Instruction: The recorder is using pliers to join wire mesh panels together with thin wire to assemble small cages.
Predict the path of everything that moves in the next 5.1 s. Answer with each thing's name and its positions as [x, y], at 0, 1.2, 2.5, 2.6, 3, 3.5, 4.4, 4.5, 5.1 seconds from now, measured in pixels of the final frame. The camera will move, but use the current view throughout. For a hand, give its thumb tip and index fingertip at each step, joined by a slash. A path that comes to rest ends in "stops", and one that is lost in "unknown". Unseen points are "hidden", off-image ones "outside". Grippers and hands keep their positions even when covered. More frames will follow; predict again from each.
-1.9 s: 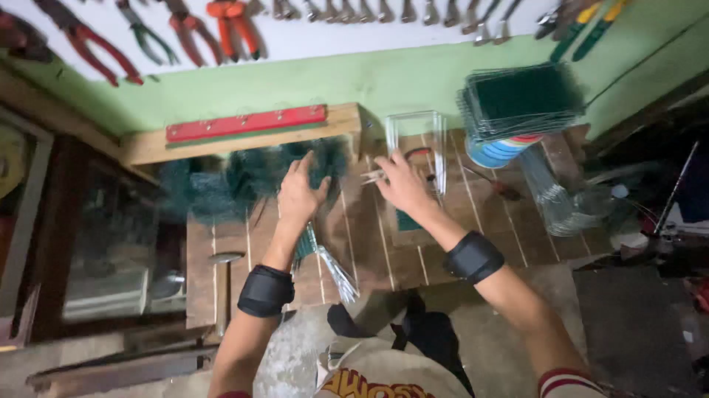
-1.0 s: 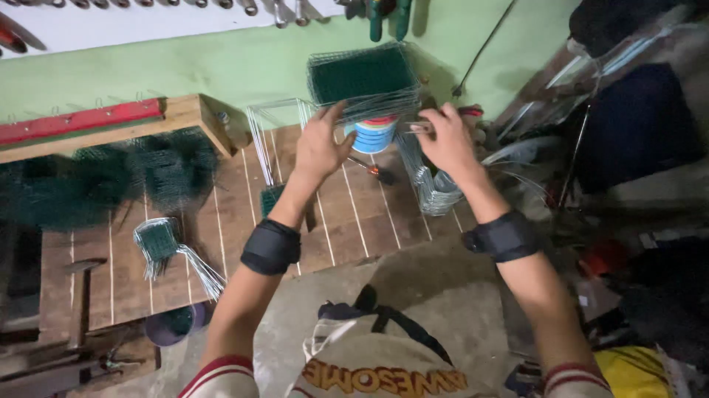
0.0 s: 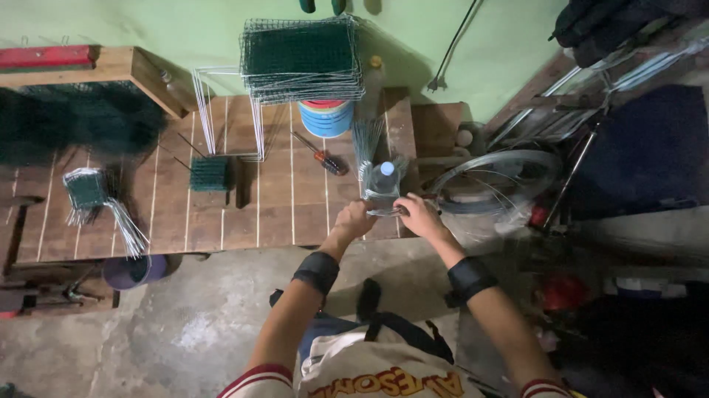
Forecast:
red-handled long-nose pliers: [401, 210] [426, 212] [427, 197] [426, 196] [426, 198] [437, 201] [484, 192] [495, 193] [487, 212]
long bent silver wire: [382, 212] [393, 193] [369, 122] [370, 111] [381, 120] [379, 121] [386, 125] [389, 124] [391, 135]
left hand: [377, 215]/[374, 205] [380, 191]/[378, 186] [373, 161]/[365, 146] [374, 163]/[368, 148] [379, 177]/[374, 159] [376, 180]/[371, 161] [379, 181]/[376, 163] stops
right hand: [399, 212]/[396, 203] [411, 207]/[409, 199] [415, 200]/[419, 174] [415, 202]/[421, 173] [414, 209]/[418, 179] [428, 215]/[428, 177] [469, 202]/[472, 166] [473, 198]/[471, 191] [470, 211]/[471, 208]

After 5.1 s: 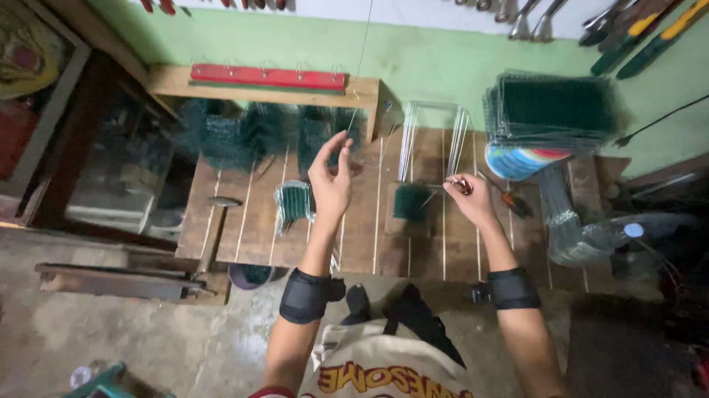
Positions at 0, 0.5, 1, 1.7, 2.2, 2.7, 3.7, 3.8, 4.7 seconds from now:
red-handled long-nose pliers: [462, 186] [453, 216] [428, 205] [425, 206] [431, 203] [436, 188] [443, 184] [451, 179] [447, 158]
long bent silver wire: [357, 102] [349, 112] [363, 112] [359, 109] [366, 101] [366, 94] [371, 90] [374, 87] [377, 96]
small green wire mesh panel: hidden hidden hidden hidden [412, 200] [412, 199] [416, 189] [424, 179] [409, 158]
left hand: [345, 148]/[344, 133] [338, 154]/[336, 141] [346, 157]/[346, 145] [345, 154]/[345, 142] [350, 153]/[349, 140] [350, 150]/[349, 135] [363, 132]/[365, 116] [364, 132]/[366, 117] [377, 142]/[376, 123]
right hand: [445, 185]/[448, 182] [442, 216]/[445, 216] [417, 223]/[416, 188] [419, 219]/[423, 186] [424, 216]/[431, 185] [427, 195]/[430, 184] [431, 191]/[438, 189] [438, 185]/[441, 183] [430, 154]/[426, 158]

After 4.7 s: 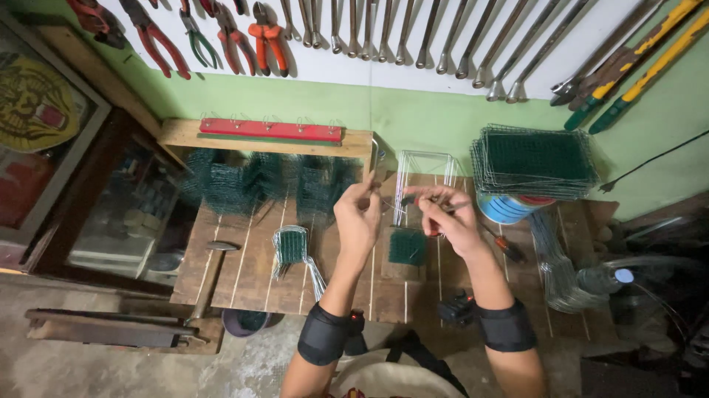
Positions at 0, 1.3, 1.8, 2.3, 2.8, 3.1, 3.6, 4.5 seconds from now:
red-handled long-nose pliers: [441, 206] [458, 211] [478, 208] [514, 212] [510, 203] [503, 212] [489, 210] [481, 211]
long bent silver wire: [374, 149] [412, 140] [414, 144] [421, 133] [441, 127] [448, 127] [440, 128] [458, 127]
small green wire mesh panel: [405, 206] [431, 167] [449, 167] [484, 167] [485, 155] [475, 158] [472, 161] [460, 165]
left hand: [375, 190]/[374, 172] [398, 203]/[402, 180] [404, 192]/[402, 172] [413, 187]/[409, 166] [429, 185]/[427, 161] [435, 184]/[433, 161] [425, 185]/[425, 162] [427, 189]/[432, 161]
right hand: [425, 202]/[422, 205] [454, 192]/[447, 188] [473, 191]/[474, 190] [512, 193]/[516, 187] [485, 198]/[488, 195] [480, 204]/[483, 197] [476, 200]/[486, 181] [466, 196]/[469, 182]

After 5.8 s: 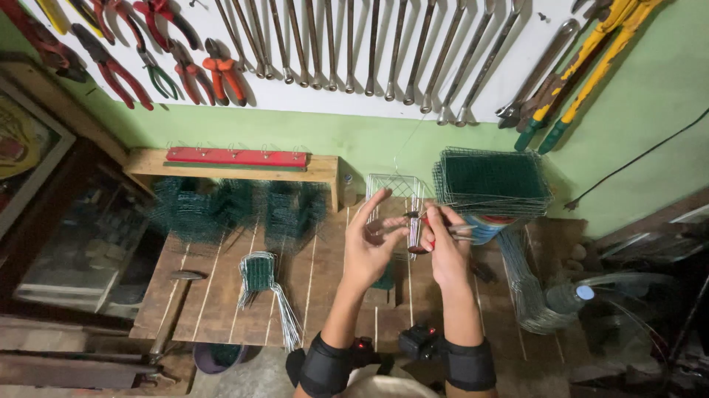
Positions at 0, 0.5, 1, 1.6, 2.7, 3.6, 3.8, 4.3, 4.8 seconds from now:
red-handled long-nose pliers: [436, 231] [435, 232] [433, 232] [423, 222] [420, 214] [406, 221] stops
long bent silver wire: [395, 161] [392, 166] [396, 166] [375, 160] [394, 142] [380, 155] [379, 153] [378, 154] [370, 154]
small green wire mesh panel: [403, 188] [397, 190] [399, 190] [389, 185] [386, 169] [370, 178] [369, 180] [370, 183] [362, 187]
left hand: [404, 232]/[383, 189] [403, 229]/[376, 186] [400, 230]/[380, 187] [389, 234]/[375, 183] [366, 218]/[351, 166] [363, 209]/[330, 165] [363, 213]/[338, 174] [367, 214]/[336, 169] [368, 214]/[349, 174]
right hand: [433, 210]/[426, 207] [430, 211]/[421, 213] [427, 214]/[421, 216] [418, 199]/[412, 201] [418, 189]/[409, 192] [402, 199]/[394, 199] stops

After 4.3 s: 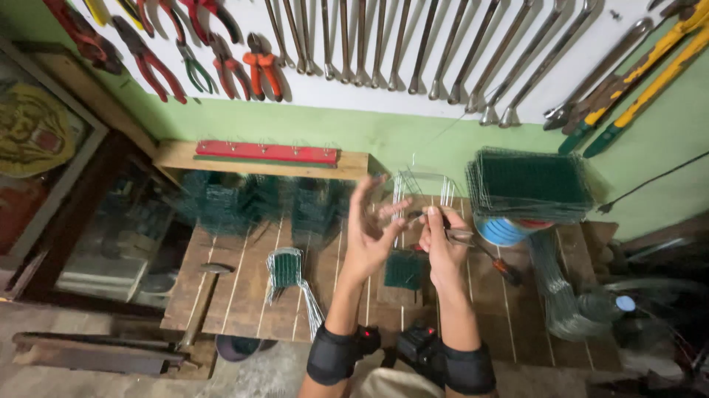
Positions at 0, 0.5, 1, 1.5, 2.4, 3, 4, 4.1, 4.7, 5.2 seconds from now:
red-handled long-nose pliers: [439, 231] [438, 233] [441, 237] [444, 233] [471, 224] [472, 225] [444, 183] [443, 183] [442, 252] [450, 246]
long bent silver wire: [412, 161] [405, 162] [404, 162] [403, 160] [417, 169] [423, 170] [390, 136] [389, 137] [398, 146] [412, 160]
small green wire mesh panel: [403, 190] [395, 195] [394, 194] [393, 194] [400, 197] [403, 197] [389, 179] [388, 179] [393, 185] [402, 199]
left hand: [400, 222]/[371, 177] [402, 223]/[385, 182] [403, 227]/[384, 180] [400, 226]/[382, 179] [406, 236]/[391, 181] [406, 239]/[393, 183] [389, 208]/[365, 158] [388, 208]/[363, 158] [396, 219]/[373, 170] [406, 233]/[387, 183]
right hand: [433, 210]/[425, 211] [434, 212]/[424, 211] [436, 219]/[424, 206] [432, 220]/[428, 217] [437, 228]/[436, 221] [446, 227]/[440, 226] [426, 168]/[448, 127] [425, 167]/[450, 126] [430, 234]/[421, 234] [439, 226]/[435, 221]

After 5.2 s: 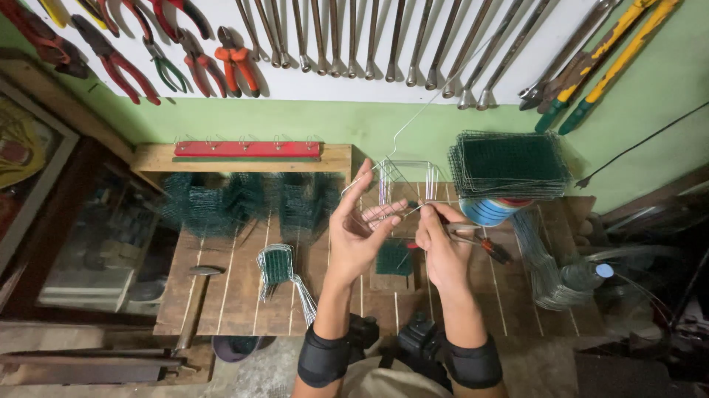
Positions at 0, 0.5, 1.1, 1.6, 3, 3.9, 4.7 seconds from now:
red-handled long-nose pliers: [439, 229] [436, 225] [427, 227] [421, 224] [423, 207] [417, 230] [415, 232]
long bent silver wire: [394, 146] [392, 150] [380, 150] [379, 151] [398, 184] [398, 171] [404, 181]
small green wire mesh panel: [388, 186] [383, 192] [372, 189] [371, 189] [392, 215] [384, 211] [388, 219]
left hand: [394, 220]/[372, 171] [390, 223]/[368, 174] [381, 224]/[356, 175] [379, 225]/[355, 176] [379, 232]/[375, 191] [383, 230]/[371, 203] [384, 234]/[377, 213]
right hand: [427, 210]/[422, 205] [424, 213]/[424, 207] [420, 225]/[415, 230] [415, 223]/[413, 227] [409, 222]/[423, 198] [423, 220]/[409, 232] [422, 220]/[410, 236]

